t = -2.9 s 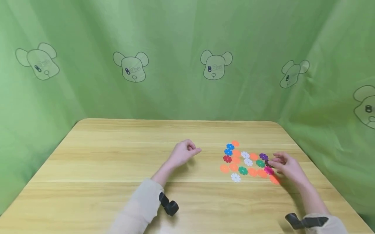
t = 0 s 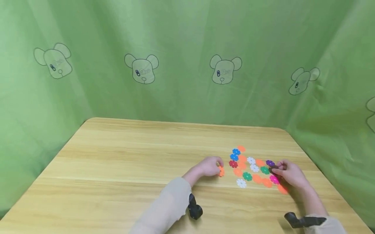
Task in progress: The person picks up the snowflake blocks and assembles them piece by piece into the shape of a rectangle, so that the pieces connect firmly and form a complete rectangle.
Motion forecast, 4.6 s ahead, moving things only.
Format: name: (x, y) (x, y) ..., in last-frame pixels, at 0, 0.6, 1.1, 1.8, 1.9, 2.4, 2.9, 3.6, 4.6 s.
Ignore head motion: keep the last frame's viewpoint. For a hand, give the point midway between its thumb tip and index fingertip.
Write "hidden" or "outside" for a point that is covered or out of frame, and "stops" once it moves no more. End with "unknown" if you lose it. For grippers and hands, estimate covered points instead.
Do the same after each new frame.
orange snowflake block: (221, 172) (204, 164) (184, 161) (181, 161) (181, 161) (182, 161) (182, 161) (183, 161) (180, 159)
brown snowflake block: (273, 170) (243, 158) (212, 156) (190, 161) stops
left hand: (228, 169) (212, 163) (194, 158) (190, 158) (190, 158) (191, 158) (191, 158) (193, 158) (195, 160)
right hand: (282, 168) (252, 158) (221, 157) (200, 160) (200, 160) (200, 162) (199, 162) (199, 162) (205, 155)

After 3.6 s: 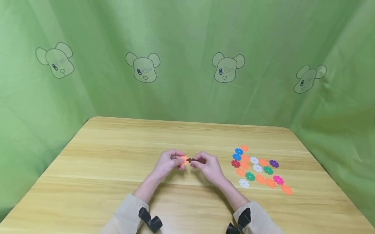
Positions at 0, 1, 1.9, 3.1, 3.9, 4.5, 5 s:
red snowflake block: (236, 164) (236, 164) (235, 164) (225, 161) (199, 158) (197, 158) (196, 158)
right hand: (201, 161) (207, 154) (245, 161) (234, 160) (207, 157) (204, 157) (203, 158)

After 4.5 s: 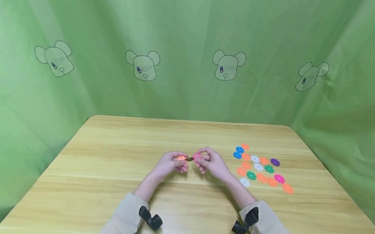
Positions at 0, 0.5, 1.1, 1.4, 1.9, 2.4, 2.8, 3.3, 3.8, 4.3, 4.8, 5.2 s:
orange snowflake block: (246, 157) (246, 157) (246, 157) (246, 157) (246, 157) (246, 157) (246, 157) (246, 157) (246, 157) (247, 156) (240, 152) (221, 156)
right hand: (205, 156) (204, 157) (203, 157) (204, 157) (203, 159) (207, 159) (231, 149) (256, 147) (254, 154) (255, 155) (248, 149) (230, 155)

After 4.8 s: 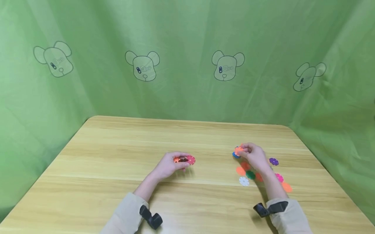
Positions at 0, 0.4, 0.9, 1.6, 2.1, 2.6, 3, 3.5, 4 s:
orange snowflake block: (239, 151) (221, 155) (205, 161) (200, 162) (201, 163) (199, 166) stops
left hand: (199, 160) (200, 161) (200, 162) (202, 164) (202, 165) (203, 167) (201, 165) stops
right hand: (247, 149) (229, 154) (213, 161) (209, 163) (209, 165) (207, 167) (220, 160) (244, 150) (245, 153)

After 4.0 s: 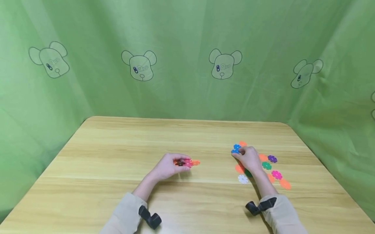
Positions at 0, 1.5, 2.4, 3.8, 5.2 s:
orange snowflake block: (196, 162) (195, 162) (194, 161) (187, 167) (185, 167)
blue snowflake block: (235, 152) (206, 162) (202, 160) (194, 166) (191, 167)
right hand: (244, 152) (214, 159) (211, 157) (205, 164) (246, 143)

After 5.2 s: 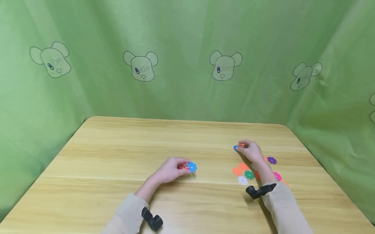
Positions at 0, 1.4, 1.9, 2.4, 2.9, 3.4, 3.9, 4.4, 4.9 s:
blue snowflake block: (237, 148) (214, 159) (202, 164) (201, 165) (200, 165) (201, 167) stops
right hand: (246, 144) (222, 156) (211, 163) (209, 165) (208, 166) (208, 168) (206, 169) (228, 160) (251, 142)

